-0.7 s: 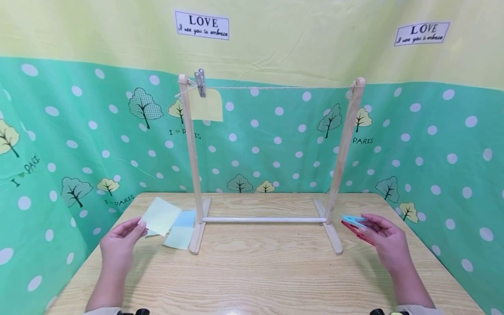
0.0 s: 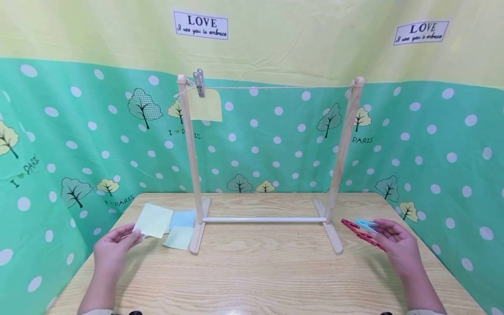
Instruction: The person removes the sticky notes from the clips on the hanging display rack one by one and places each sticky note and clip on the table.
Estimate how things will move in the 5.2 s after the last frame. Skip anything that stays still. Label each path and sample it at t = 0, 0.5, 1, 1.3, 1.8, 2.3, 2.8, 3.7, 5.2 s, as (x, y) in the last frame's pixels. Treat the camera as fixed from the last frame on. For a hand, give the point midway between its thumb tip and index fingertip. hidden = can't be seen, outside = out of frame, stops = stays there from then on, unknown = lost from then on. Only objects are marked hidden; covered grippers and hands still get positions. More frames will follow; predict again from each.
pale green sticky note: (154, 220) (147, 223) (136, 223) (134, 225) (136, 228) (139, 229) (139, 230) (139, 232) (143, 233)
blue clothespin: (367, 226) (376, 227) (385, 228) (390, 228) (392, 230) (391, 234) (389, 238) (389, 240) (382, 239)
left hand: (133, 229) (127, 233) (117, 234) (114, 235) (115, 238) (119, 240) (122, 240) (116, 239) (131, 228)
right hand: (372, 227) (380, 230) (388, 232) (394, 233) (396, 236) (398, 238) (397, 241) (400, 239) (373, 220)

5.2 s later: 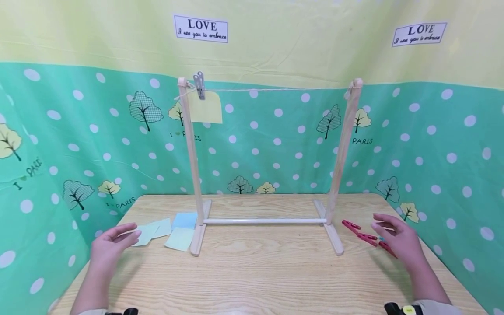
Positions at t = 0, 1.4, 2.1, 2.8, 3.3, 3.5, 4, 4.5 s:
left hand: (132, 229) (157, 220) (169, 213) (181, 200) (189, 193) (192, 189) (204, 178) (211, 162)
right hand: (373, 220) (352, 213) (343, 201) (332, 188) (325, 180) (321, 175) (309, 159) (290, 143)

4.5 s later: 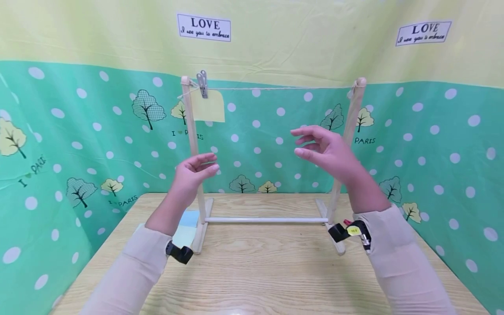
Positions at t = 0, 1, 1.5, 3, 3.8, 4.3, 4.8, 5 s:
yellow sticky note: (208, 106) (208, 106) (208, 106) (207, 110) (205, 111) (207, 111) (211, 112) (215, 114)
left hand: (213, 161) (216, 128) (218, 123) (214, 122) (215, 122) (219, 123) (222, 126) (223, 127)
right hand: (293, 142) (244, 109) (224, 95) (208, 87) (194, 85) (194, 85) (205, 79) (210, 74)

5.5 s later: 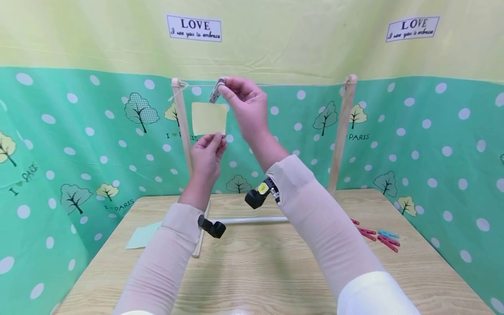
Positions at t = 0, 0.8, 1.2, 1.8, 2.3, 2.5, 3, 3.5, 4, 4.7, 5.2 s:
yellow sticky note: (209, 119) (211, 127) (210, 133) (209, 144) (205, 155) (204, 158) (199, 172) (194, 184) (187, 198) (176, 213) (166, 223)
gray clothespin: (217, 91) (248, 116) (262, 127) (273, 147) (280, 158) (285, 162) (296, 176) (307, 184) (315, 194) (333, 207) (348, 215)
left hand: (216, 132) (216, 142) (214, 149) (209, 162) (205, 173) (202, 175) (195, 188) (187, 199) (176, 209) (162, 223) (151, 233)
right hand: (216, 83) (247, 110) (261, 122) (272, 143) (279, 155) (284, 159) (296, 170) (309, 181) (319, 191) (338, 204) (352, 217)

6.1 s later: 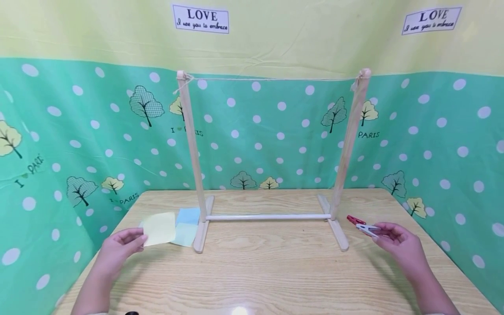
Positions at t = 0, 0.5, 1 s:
yellow sticky note: (158, 228) (156, 236) (155, 244)
gray clothespin: (368, 230) (371, 237) (370, 250)
left hand: (141, 236) (137, 244) (136, 253)
right hand: (373, 233) (376, 240) (375, 251)

